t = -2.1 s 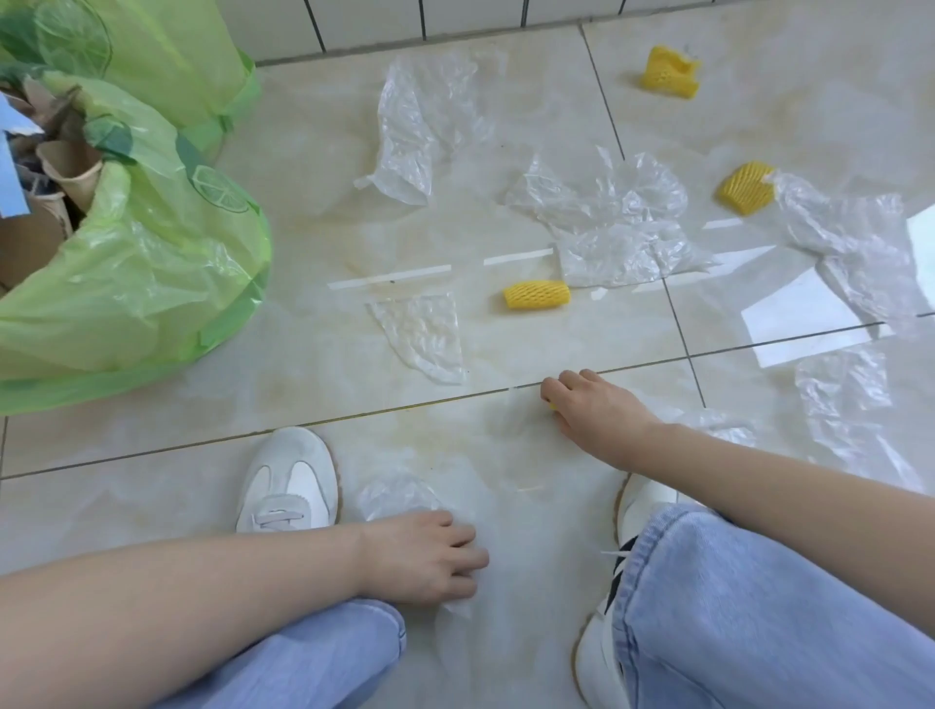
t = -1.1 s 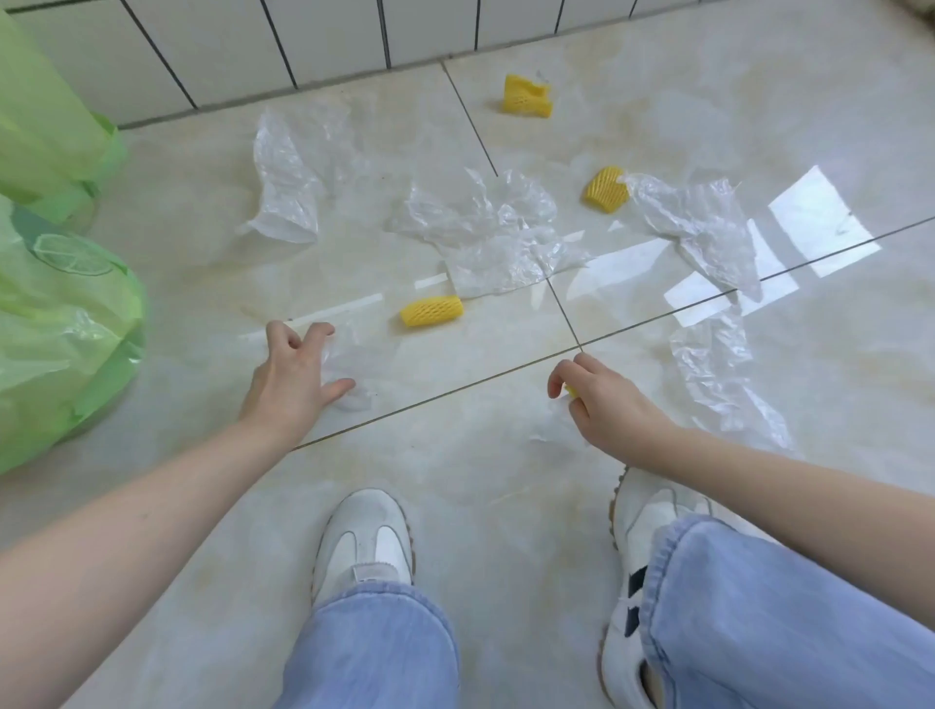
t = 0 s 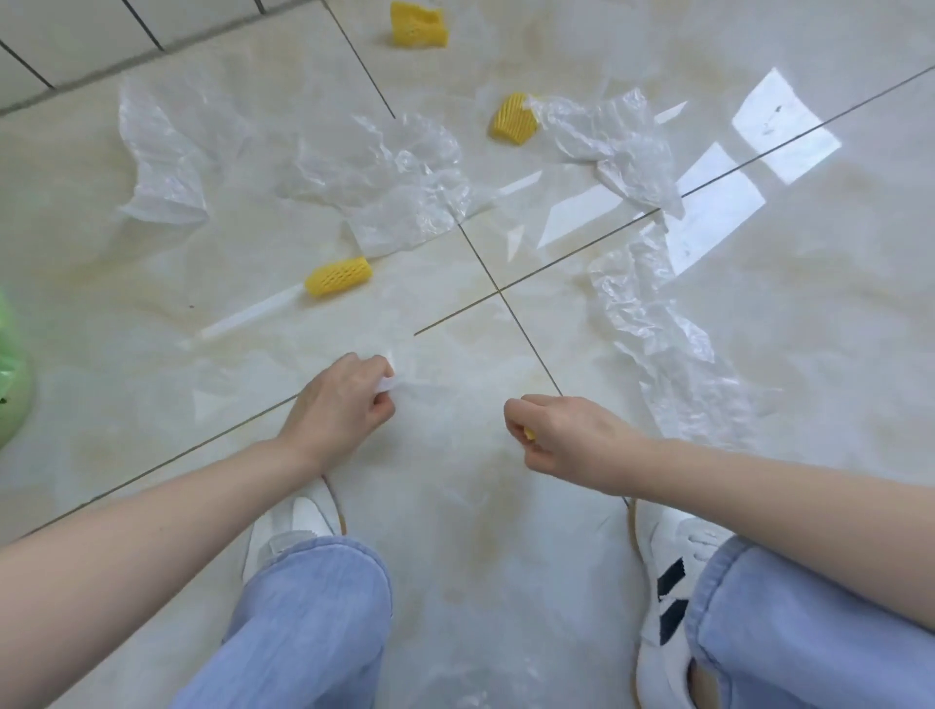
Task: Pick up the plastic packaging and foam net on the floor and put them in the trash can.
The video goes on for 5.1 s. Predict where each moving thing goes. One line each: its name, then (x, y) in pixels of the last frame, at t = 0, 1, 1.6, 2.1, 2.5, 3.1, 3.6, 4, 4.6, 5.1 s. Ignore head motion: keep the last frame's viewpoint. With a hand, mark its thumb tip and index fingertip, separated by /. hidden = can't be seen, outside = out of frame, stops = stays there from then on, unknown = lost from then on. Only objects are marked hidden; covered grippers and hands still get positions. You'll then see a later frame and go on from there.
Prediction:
yellow foam net: (529, 434) (676, 394) (674, 392) (687, 393) (702, 393) (664, 391) (541, 343) (444, 275) (99, 155) outside
crumpled clear plastic wrapper: (397, 383) (461, 537) (468, 585) (461, 503) (426, 416) (413, 424) (294, 449) (256, 371) outside outside
clear plastic bag: (482, 684) (482, 684) outside (500, 702) (549, 509) (554, 517) (458, 446) (310, 383) (27, 397) outside
small clear plastic wrapper: hidden hidden (635, 413) (647, 409) (664, 399) (647, 391) (509, 336) (417, 273) (37, 196) outside
crinkled clear plastic bag: (698, 392) (698, 392) (698, 392) (698, 392) (698, 392) (737, 384) (542, 390) (403, 343) (5, 260) outside
left hand: (378, 399)/(379, 388) (550, 591)/(582, 614) outside (502, 593)/(553, 628) (511, 461)/(523, 462) (503, 462)/(528, 478) (388, 464)/(410, 457) (277, 371)/(269, 370) outside outside
right hand: (536, 440)/(528, 435) (652, 415)/(662, 371) (647, 424)/(671, 346) (659, 423)/(693, 345) (665, 420)/(722, 327) (671, 398)/(678, 385) (530, 355)/(546, 356) (418, 295)/(406, 294) (56, 200)/(36, 191) outside

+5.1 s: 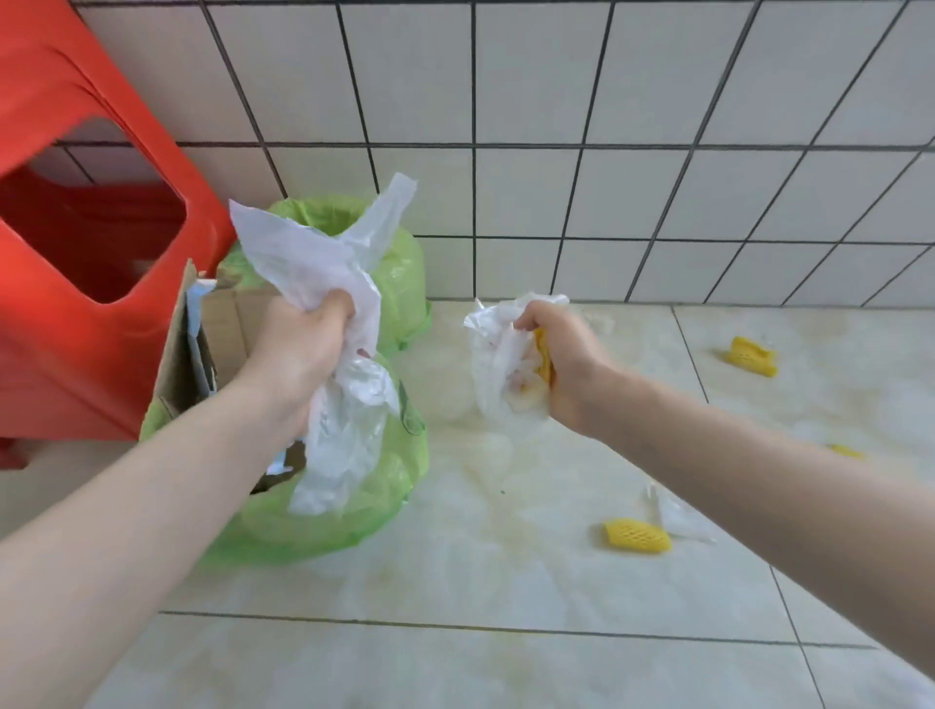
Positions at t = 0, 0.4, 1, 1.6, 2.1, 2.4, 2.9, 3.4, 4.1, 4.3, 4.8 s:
yellow foam net: (542, 351) (468, 257) (456, 217) (336, 187) (328, 283) (324, 266) (335, 271) (335, 271) (335, 271) hidden hidden
crumpled clear plastic wrapper: (299, 260) (234, 178) (255, 100) (261, 162) (310, 297) (298, 293) hidden hidden hidden hidden hidden
clear plastic bag: (348, 431) (285, 342) (289, 233) (274, 252) (313, 306) (304, 304) hidden hidden hidden hidden hidden
small clear plastic wrapper: (494, 319) (415, 217) (420, 180) (321, 156) hidden hidden hidden hidden hidden hidden hidden
crinkled clear plastic bag: (508, 373) (419, 247) (418, 203) (313, 191) (320, 285) (310, 276) hidden hidden hidden hidden hidden
wide clear plastic bag: (679, 512) (679, 512) (679, 512) (679, 512) (679, 512) (679, 512) (679, 512) (679, 512) (679, 512) (677, 455) (669, 449)
narrow clear plastic bag: (528, 393) (528, 393) (528, 393) (528, 393) (528, 393) (528, 393) (528, 393) (528, 393) (528, 393) (523, 413) (543, 409)
left hand: (341, 302)/(360, 299) (267, 232)/(287, 235) (270, 148)/(282, 146) (283, 171)/(294, 166) (304, 322)/(297, 315) (282, 279)/(293, 269) (402, 205)/(412, 206) (540, 355)/(549, 354) (523, 438)/(548, 414) (518, 464)/(540, 440) (534, 467)/(548, 458)
right hand: (513, 335)/(507, 334) (444, 237)/(439, 234) (439, 203)/(436, 189) (333, 175)/(331, 165) (331, 288)/(335, 291) (321, 264)/(316, 241) (472, 243)/(462, 239) (627, 414)/(626, 400) (690, 501)/(697, 493) (688, 483)/(697, 494) (717, 448)/(719, 465)

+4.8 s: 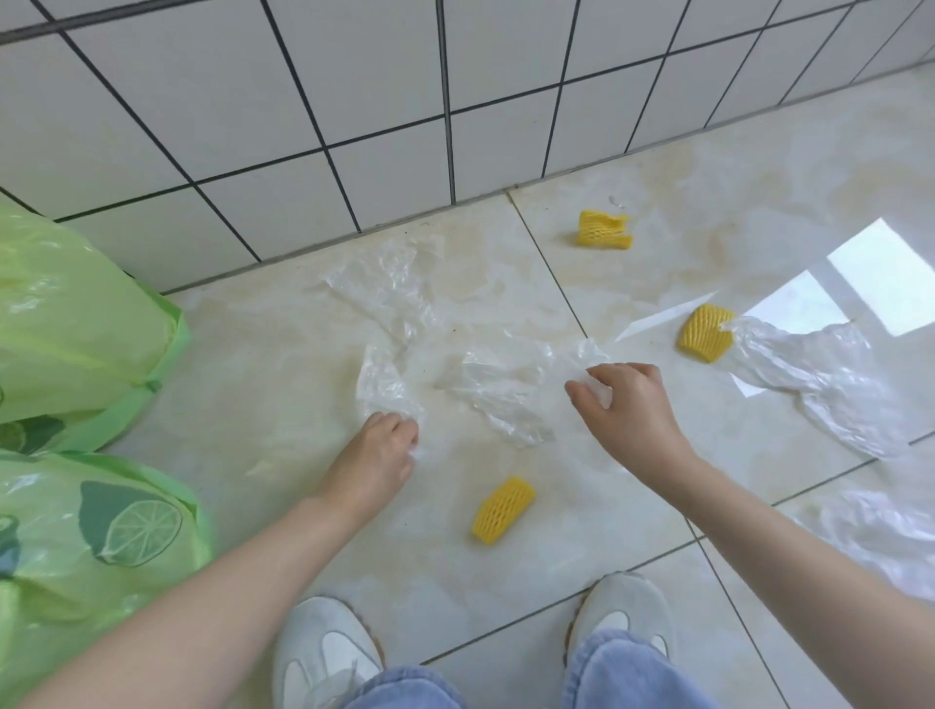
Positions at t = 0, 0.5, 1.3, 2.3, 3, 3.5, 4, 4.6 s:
yellow foam net: (503, 510) (503, 510) (503, 510) (503, 510) (523, 502) (495, 420) (343, 289) outside
wide clear plastic bag: (533, 387) (508, 378) (540, 367) (615, 348) (657, 341) (622, 358) (439, 299) outside
narrow clear plastic bag: (383, 389) (406, 257) (427, 388) (499, 406) (520, 443) (484, 375) (323, 269) outside
thin clear plastic wrapper: (387, 288) (387, 288) (387, 288) (504, 397) (516, 429) (478, 366) (243, 349) outside
left hand: (391, 464)/(402, 451) (420, 237)/(401, 241) (414, 329)/(415, 313) (518, 404)/(494, 384) (516, 505)/(517, 472) (498, 418)/(487, 411) (353, 275)/(329, 282) outside
right hand: (577, 380)/(585, 396) (545, 381)/(554, 360) (581, 396)/(547, 348) (648, 349)/(630, 340) (699, 358)/(691, 332) (660, 362)/(649, 349) (460, 307)/(460, 306) (10, 169)/(14, 171)

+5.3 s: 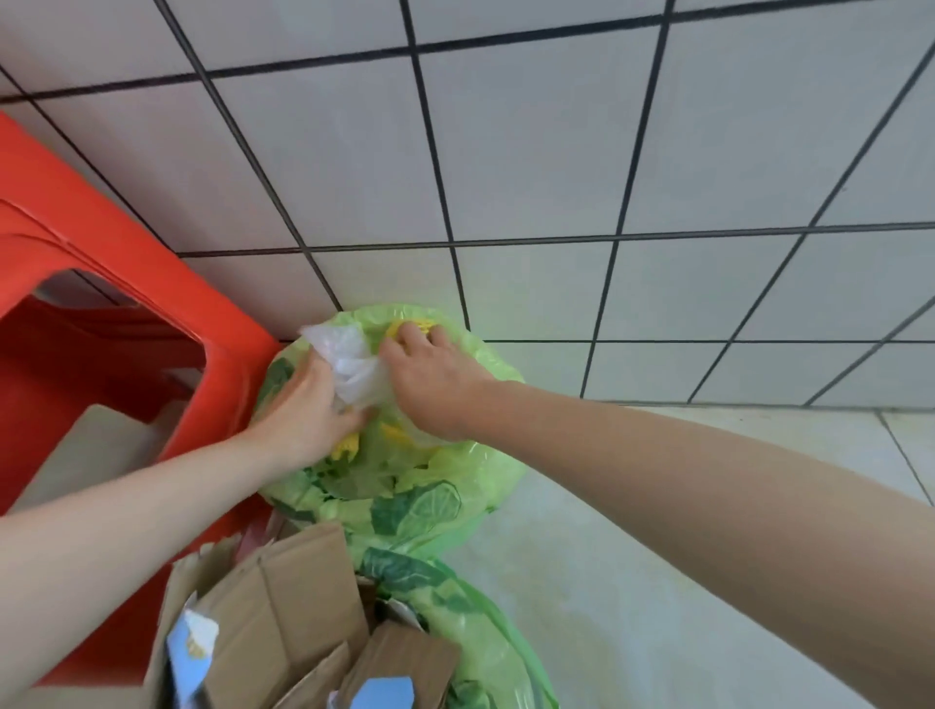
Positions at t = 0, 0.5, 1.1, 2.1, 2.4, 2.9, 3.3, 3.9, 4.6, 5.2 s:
yellow foam net: (345, 443) (350, 488) (388, 472) stops
yellow foam net: (411, 330) (424, 384) (447, 410) stops
wide clear plastic bag: (358, 365) (381, 430) (383, 452) stops
narrow clear plastic bag: (330, 358) (363, 437) (348, 452) hidden hidden hidden hidden hidden hidden hidden
left hand: (376, 411)/(356, 360) (384, 478)/(377, 449) (487, 392)/(495, 380) outside outside outside outside outside outside outside
right hand: (415, 382)/(392, 350) (421, 432)/(385, 419) (563, 434)/(539, 398) outside outside outside outside unknown

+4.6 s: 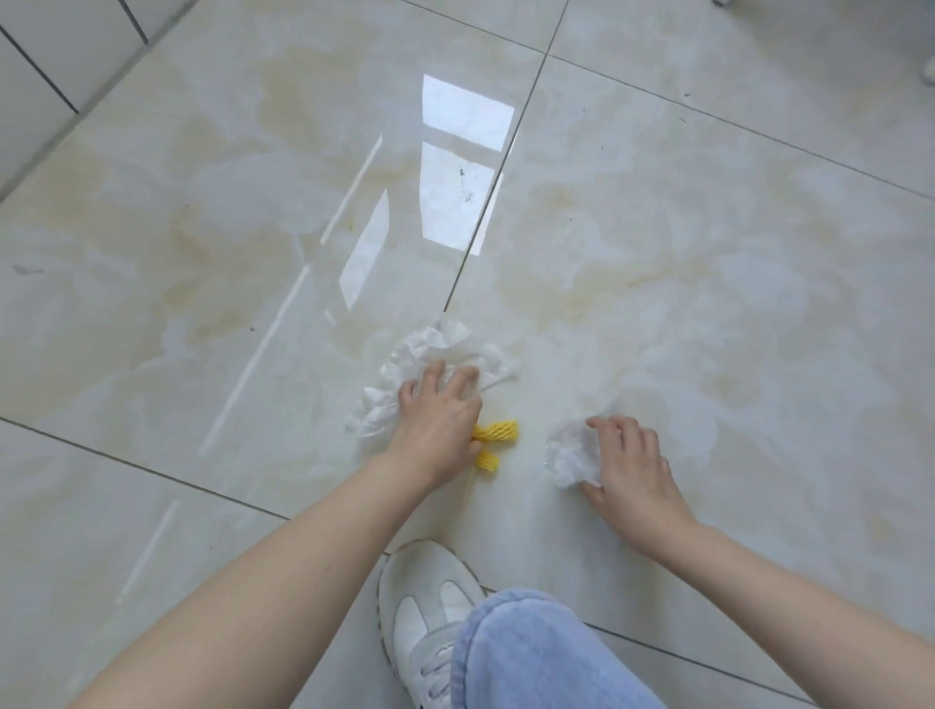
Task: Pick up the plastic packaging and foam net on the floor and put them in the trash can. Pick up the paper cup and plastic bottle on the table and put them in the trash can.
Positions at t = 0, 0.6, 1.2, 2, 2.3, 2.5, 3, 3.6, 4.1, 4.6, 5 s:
split yellow foam net: (491, 441) (447, 435) (142, 491) hidden hidden hidden hidden hidden hidden hidden hidden
crumpled clear plastic bag: (427, 373) (407, 407) (183, 549) hidden hidden hidden hidden hidden hidden hidden hidden
large translucent plastic bag: (577, 453) (532, 439) (196, 442) hidden hidden hidden hidden hidden hidden hidden hidden
small transparent plastic wrapper: (599, 471) (559, 491) (266, 494) hidden hidden hidden hidden hidden hidden hidden hidden
left hand: (472, 438)/(471, 417) (417, 450)/(437, 420) (108, 503)/(153, 479) unknown
right hand: (583, 481)/(591, 423) (551, 448)/(538, 431) (259, 428)/(247, 434) unknown

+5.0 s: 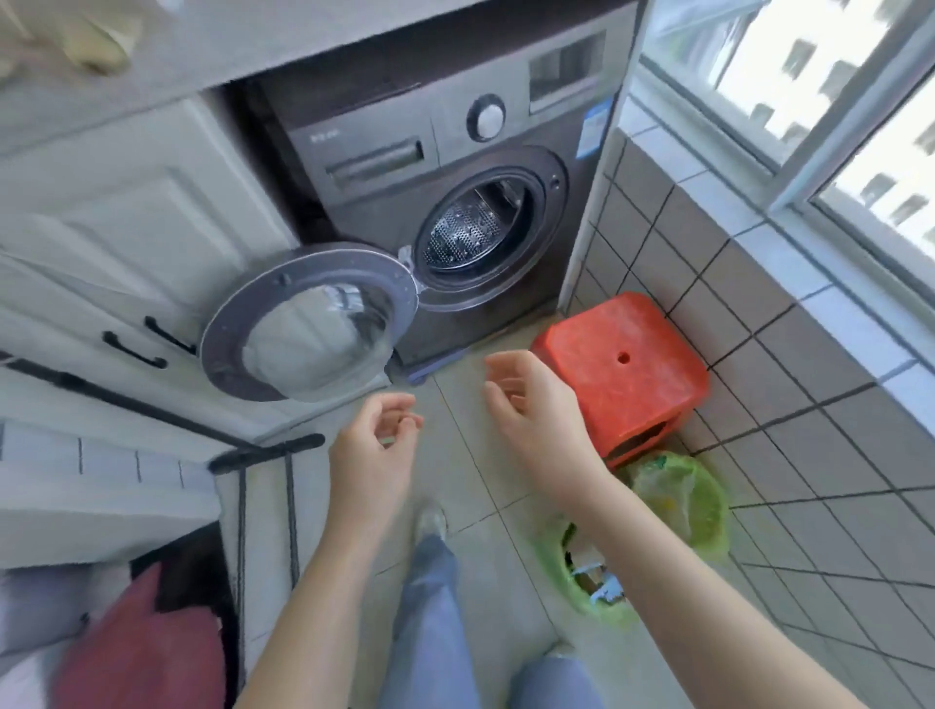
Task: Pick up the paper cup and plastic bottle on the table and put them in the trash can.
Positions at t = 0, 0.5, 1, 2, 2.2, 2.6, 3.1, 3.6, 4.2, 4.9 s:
flattened brown paper cup: hidden outside outside (117, 98) (253, 168) (512, 403) (609, 512) (589, 536) (593, 543) (607, 537)
crushed brown paper cup: hidden (95, 56) (95, 56) (235, 122) (375, 223) (607, 439) (655, 569) (632, 581) (623, 555) (632, 544)
left hand: (411, 417)/(421, 400) (119, 143)/(117, 117) outside (140, 109)/(110, 85) (271, 174)/(255, 164) (518, 395)/(517, 411) (610, 528)/(603, 528) (593, 537)/(586, 540) (586, 545)/(593, 533) (600, 543)/(597, 534)
right hand: (488, 381)/(484, 357) (194, 65)/(198, 54) outside (177, 105)/(228, 76) (337, 214)/(374, 196) (604, 403)/(614, 416) (663, 539)/(666, 561) (646, 559)/(630, 573) (644, 569)/(633, 576) (640, 558)/(636, 556)

